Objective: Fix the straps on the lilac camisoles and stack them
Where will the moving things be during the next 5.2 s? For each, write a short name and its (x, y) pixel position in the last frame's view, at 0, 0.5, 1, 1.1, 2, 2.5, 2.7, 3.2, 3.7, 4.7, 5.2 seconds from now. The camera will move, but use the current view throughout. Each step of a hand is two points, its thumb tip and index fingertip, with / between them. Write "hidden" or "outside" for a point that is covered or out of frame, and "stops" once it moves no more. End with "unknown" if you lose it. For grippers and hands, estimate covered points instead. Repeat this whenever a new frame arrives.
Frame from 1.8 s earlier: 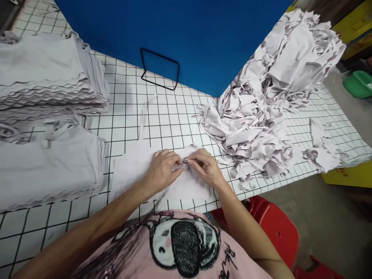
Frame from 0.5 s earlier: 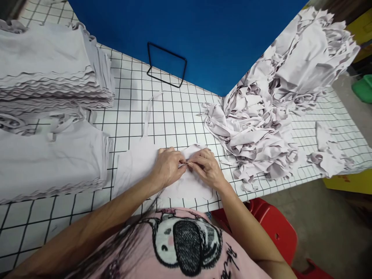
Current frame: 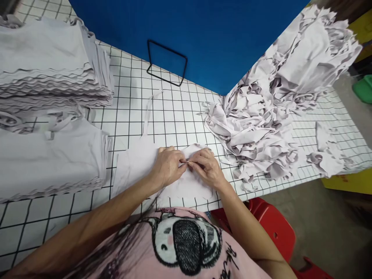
lilac camisole: (165, 177) (165, 176) (165, 176) (165, 175) (167, 171) (166, 178) (165, 176) (161, 177) (152, 183) (159, 178) (157, 177)
left hand: (185, 164)/(184, 167) (186, 163)/(185, 167) (189, 163)/(186, 166) (190, 164)/(185, 166) (189, 162)/(193, 149) (170, 160)/(174, 147) (152, 155)/(156, 143) (151, 155)/(155, 142) (150, 155)/(155, 143) (149, 156)/(156, 144) (149, 155)/(156, 149)
right hand: (190, 163)/(188, 163) (193, 163)/(190, 164) (202, 152)/(197, 156) (205, 140)/(198, 143) (193, 124)/(199, 128) (177, 118)/(169, 115) (145, 127)/(140, 126) (148, 124)/(143, 123) (153, 167)/(158, 167) (152, 149)/(154, 164) (140, 142)/(151, 150)

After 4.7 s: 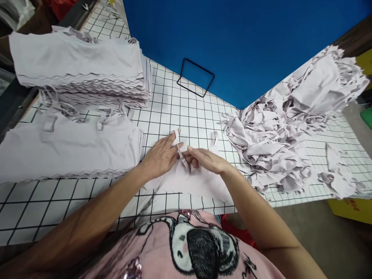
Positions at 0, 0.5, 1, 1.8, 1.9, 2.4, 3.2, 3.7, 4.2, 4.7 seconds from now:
left hand: (176, 154)/(182, 145) (176, 154)/(180, 150) (174, 155)/(182, 148) (178, 152)/(185, 144) (176, 151)/(183, 144) (181, 151)/(182, 149) (183, 149)/(182, 152) (181, 148)/(181, 149) (177, 150)/(179, 153) (179, 159)/(176, 156)
right hand: (185, 148)/(183, 162) (176, 140)/(183, 149) (172, 137)/(181, 149) (195, 174)/(195, 176) (193, 167)/(193, 170) (184, 140)/(182, 148) (182, 143)/(181, 148) (181, 143)/(175, 144) (179, 151)/(173, 143) (181, 151)/(181, 153)

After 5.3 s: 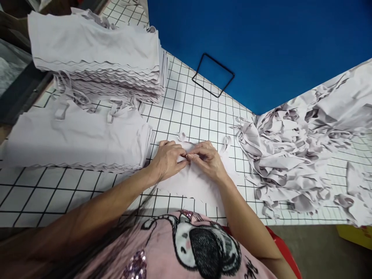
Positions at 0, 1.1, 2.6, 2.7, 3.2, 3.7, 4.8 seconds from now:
lilac camisole: (191, 178) (190, 180) (198, 175) (200, 175) (206, 173) (201, 172) (219, 200)
left hand: (187, 160)/(184, 159) (188, 160)/(184, 161) (187, 157)/(187, 159) (187, 156)/(187, 160) (186, 156)/(186, 160) (180, 150)/(185, 141) (206, 159)/(205, 147)
right hand: (189, 156)/(187, 156) (193, 155)/(193, 160) (196, 130)/(194, 130) (201, 133)/(198, 133) (198, 117)/(201, 127) (187, 111)/(187, 110) (260, 162)/(259, 158)

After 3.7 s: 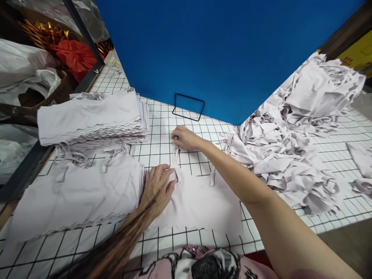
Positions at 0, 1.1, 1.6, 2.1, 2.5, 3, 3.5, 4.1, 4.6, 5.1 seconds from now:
lilac camisole: (193, 201) (210, 228) stops
lilac camisole: hidden (254, 158) (307, 181) (283, 194) (248, 163) (238, 187) (279, 199) (257, 188) (230, 177) (215, 178)
left hand: (173, 181)/(176, 172) (199, 184)/(196, 172) (269, 188)/(258, 152) (294, 172)/(287, 165) (255, 130)/(261, 131) (264, 168)/(252, 156) outside (261, 176)/(248, 177) (212, 146)/(205, 153) (213, 178)/(202, 165)
right hand: (173, 143)/(173, 141) (253, 172)/(251, 168) outside (346, 138)/(316, 124) (265, 165)/(260, 159) (252, 185)/(238, 175) unknown

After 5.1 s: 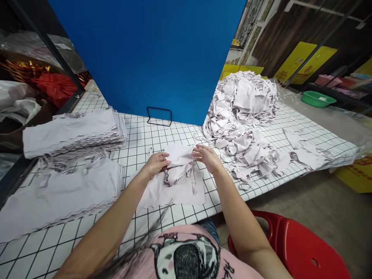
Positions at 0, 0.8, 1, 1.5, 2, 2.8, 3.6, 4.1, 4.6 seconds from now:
lilac camisole: (179, 164) (179, 165) (180, 163) (176, 161) (187, 158) (193, 178) (197, 170) (172, 162) (178, 176)
left hand: (175, 162)/(169, 156) (177, 160)/(174, 149) (178, 154)/(177, 148) (183, 144)/(182, 138) (186, 161)/(183, 159) (196, 203)/(199, 204) (184, 196)/(187, 199) (137, 139)/(135, 142) (148, 172)/(140, 176)
right hand: (199, 148)/(196, 147) (188, 152)/(188, 153) (189, 153)/(188, 151) (186, 155)/(187, 160) (190, 135)/(186, 132) (200, 128)/(196, 124) (215, 134)/(211, 130) (221, 140)/(218, 137) (205, 160)/(207, 160)

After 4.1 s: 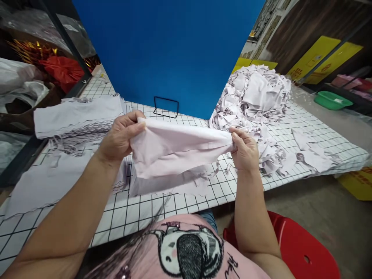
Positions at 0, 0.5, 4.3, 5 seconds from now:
lilac camisole: (180, 151) (183, 167) hidden (200, 160)
left hand: (148, 125)/(146, 128) (154, 161)/(145, 163) (149, 153)/(150, 154) (151, 149)/(153, 151)
right hand: (231, 134)/(227, 130) (211, 153)/(212, 153) unknown

